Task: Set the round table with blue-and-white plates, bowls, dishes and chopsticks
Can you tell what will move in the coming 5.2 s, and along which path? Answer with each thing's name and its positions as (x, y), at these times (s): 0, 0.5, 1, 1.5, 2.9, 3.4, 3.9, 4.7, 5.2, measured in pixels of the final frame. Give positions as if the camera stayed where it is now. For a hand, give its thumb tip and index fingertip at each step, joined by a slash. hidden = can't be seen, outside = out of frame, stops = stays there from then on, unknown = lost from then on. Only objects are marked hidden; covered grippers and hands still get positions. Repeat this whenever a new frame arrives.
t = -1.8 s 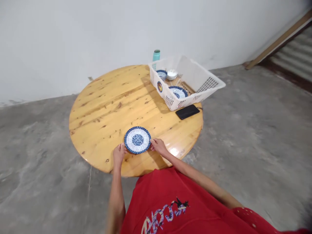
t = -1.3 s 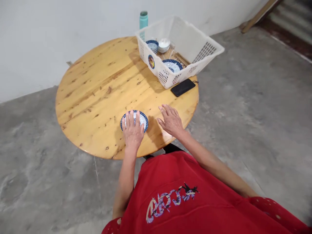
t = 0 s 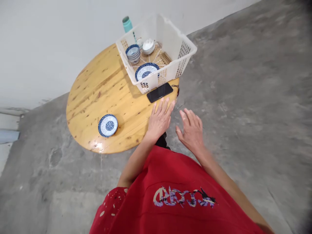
blue-and-white bowl: (133, 51) (133, 51) (133, 51) (133, 51) (132, 50) (120, 77) (106, 110) (112, 126) (111, 127)
left hand: (168, 116)/(174, 103) (170, 99)/(173, 95) (148, 84)/(145, 77) (146, 81)/(145, 77) (128, 53)/(125, 53) unknown
right hand: (177, 127)/(179, 111) (169, 109)/(158, 98) (164, 62)/(162, 57) (163, 66)/(163, 68) (137, 44)/(137, 46) unknown

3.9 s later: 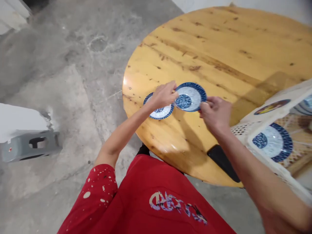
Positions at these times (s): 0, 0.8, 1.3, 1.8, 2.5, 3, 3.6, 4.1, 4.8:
blue-and-white bowl: (189, 98) (160, 104) (159, 104) (159, 104) (160, 100) stops
left hand: (174, 92)/(176, 90) (151, 101)/(154, 97) (150, 100)/(154, 97) (150, 99)/(151, 96) (231, 97)/(230, 91) (310, 117)/(298, 115) (275, 116)/(268, 116) (270, 117)/(266, 116) (292, 121)/(283, 118)
right hand: (200, 104)/(197, 102) (169, 108)/(170, 106) unknown

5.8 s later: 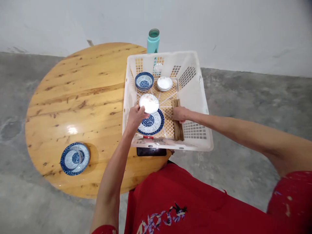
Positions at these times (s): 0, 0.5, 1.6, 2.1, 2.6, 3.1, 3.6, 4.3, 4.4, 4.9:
small white dish: (149, 103) (148, 117) (138, 120) (104, 163) (101, 166) (102, 164) (102, 166) (98, 172) (98, 172) (101, 170)
pair of wooden chopsticks: hidden hidden hidden hidden (121, 158) (110, 163) (111, 167) (109, 170) (108, 168) (100, 163)
left hand: (144, 108)/(146, 111) (145, 120)/(144, 125) (133, 125)/(134, 129) (103, 166)/(106, 168) (100, 168)/(101, 173) (101, 167)/(102, 171) (101, 169)/(101, 174) (108, 192)/(112, 190) (108, 192)/(109, 188) (98, 185)/(101, 180)

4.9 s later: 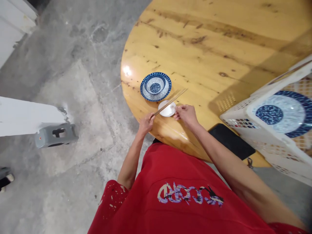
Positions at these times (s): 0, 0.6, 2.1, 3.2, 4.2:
left hand: (154, 117)/(157, 117) (154, 117)/(156, 117) (151, 112)/(154, 115) (141, 108)/(147, 111) (160, 102)/(160, 98)
right hand: (173, 108)/(175, 110) (173, 112)/(174, 112) (187, 99)/(187, 92) (190, 101)/(192, 95) (207, 128)/(202, 122)

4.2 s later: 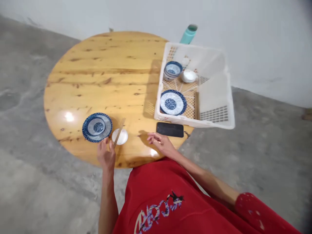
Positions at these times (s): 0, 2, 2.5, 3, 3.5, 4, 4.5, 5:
blue-and-white plate: (172, 103) (195, 94) (168, 139) (153, 180) (122, 195) (55, 201) (45, 150) (54, 120)
left hand: (112, 141)/(110, 137) (183, 80)/(180, 82) (154, 138)/(151, 123) (133, 191)/(129, 173) (99, 202)/(103, 182) (28, 204)/(45, 186) (24, 147)/(38, 141) (41, 113)/(50, 114)

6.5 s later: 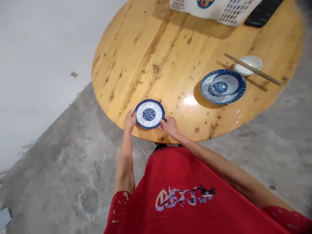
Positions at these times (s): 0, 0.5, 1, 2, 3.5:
blue-and-white plate: (149, 114) (145, 114) (146, 109) (148, 106) (146, 105)
right hand: (160, 121)/(160, 123) (156, 121)/(156, 123) (158, 115)/(158, 117) (158, 112)/(158, 115) (193, 134)/(195, 138)

